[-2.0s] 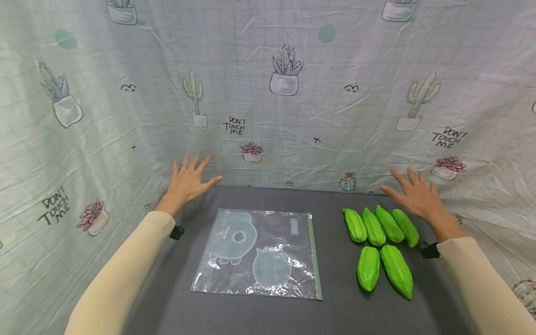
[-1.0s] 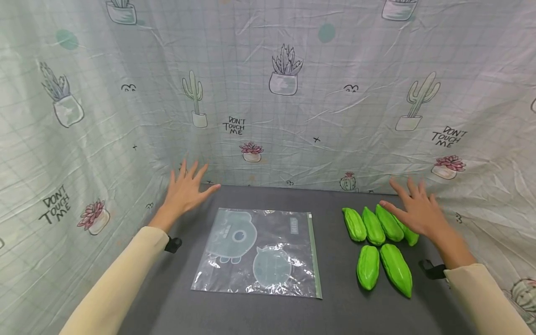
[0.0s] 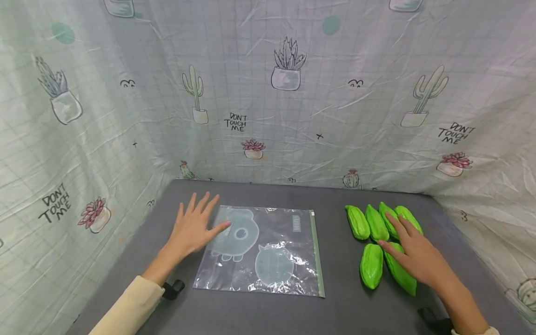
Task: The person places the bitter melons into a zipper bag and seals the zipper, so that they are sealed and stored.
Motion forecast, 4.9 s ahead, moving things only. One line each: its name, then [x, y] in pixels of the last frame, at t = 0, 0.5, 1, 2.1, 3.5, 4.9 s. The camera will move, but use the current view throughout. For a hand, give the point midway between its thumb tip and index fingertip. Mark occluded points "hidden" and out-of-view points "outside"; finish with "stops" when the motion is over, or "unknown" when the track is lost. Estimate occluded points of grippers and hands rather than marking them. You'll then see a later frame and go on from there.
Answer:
right hand: [380, 226] [351, 233] [331, 234] [317, 231] [321, 235] [317, 237]

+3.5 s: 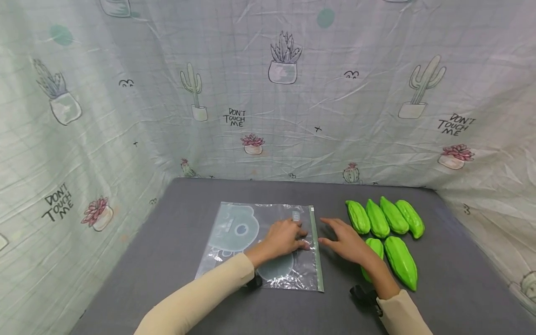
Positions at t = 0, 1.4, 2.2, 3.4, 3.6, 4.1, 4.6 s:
clear zipper bag with green seal: [263, 246] [266, 238] [267, 233] stops
left hand: [308, 241] [306, 235] [303, 215] [290, 216] [290, 217] stops
right hand: [319, 229] [316, 232] [316, 237] [312, 236] stops

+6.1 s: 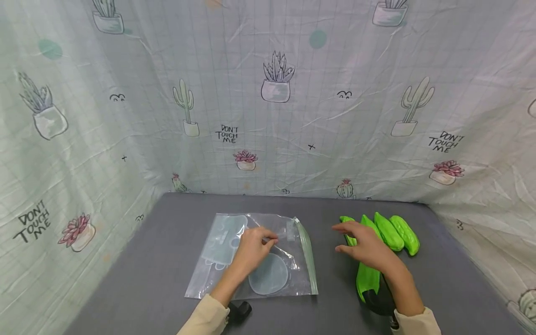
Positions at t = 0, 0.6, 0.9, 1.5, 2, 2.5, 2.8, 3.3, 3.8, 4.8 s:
green bitter melon: [405, 234] [405, 234] [405, 234] [405, 234] [405, 234] [404, 234] [406, 231] [397, 221] [376, 215] [342, 232]
right hand: [333, 240] [375, 230] [389, 236] [414, 238] [408, 227] [407, 227] [409, 223] [398, 213] [374, 212] [341, 231]

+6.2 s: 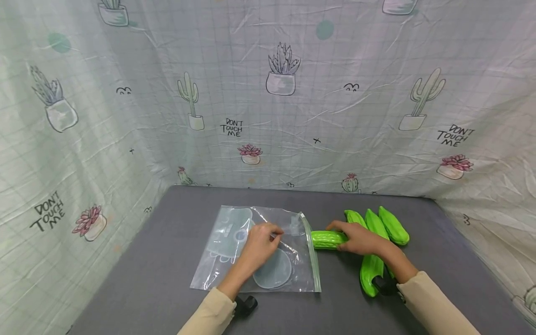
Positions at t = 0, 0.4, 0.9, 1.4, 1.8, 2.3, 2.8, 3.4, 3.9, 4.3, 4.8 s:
green bitter melon: [331, 240] [331, 240] [325, 241] [318, 242] [313, 243] [313, 244] [312, 245] [311, 244] [311, 243] [307, 243] [301, 244]
right hand: [329, 241] [328, 240] [329, 239] [326, 243] [324, 243] [324, 245] [323, 245] [321, 245] [322, 244] [319, 243] [314, 244]

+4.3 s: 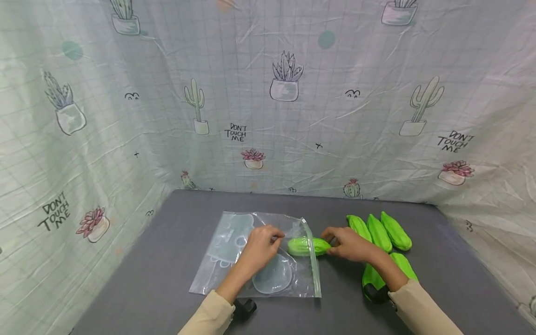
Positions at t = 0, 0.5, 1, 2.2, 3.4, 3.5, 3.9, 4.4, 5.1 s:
green bitter melon: [309, 247] [303, 248] [300, 248] [285, 242] stops
green bitter melon: [396, 232] [396, 232] [396, 232] [396, 232] [396, 232] [396, 232] [396, 232] [395, 230] [397, 220]
right hand: [321, 247] [317, 248] [313, 248] [306, 244] [382, 224] [387, 224] [397, 226] [398, 231] [401, 222]

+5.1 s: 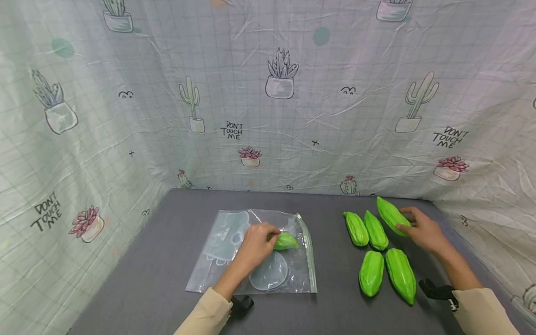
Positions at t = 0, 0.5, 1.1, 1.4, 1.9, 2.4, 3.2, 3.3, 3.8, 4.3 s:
green bitter melon: [394, 217] [369, 218] [340, 236] [334, 241] [321, 244] [319, 242] [314, 244] [313, 244] [309, 245] [305, 246]
right hand: [397, 218] [372, 219] [343, 235] [334, 241] [325, 243] [323, 243] [318, 244] [317, 245] [314, 245] [311, 244]

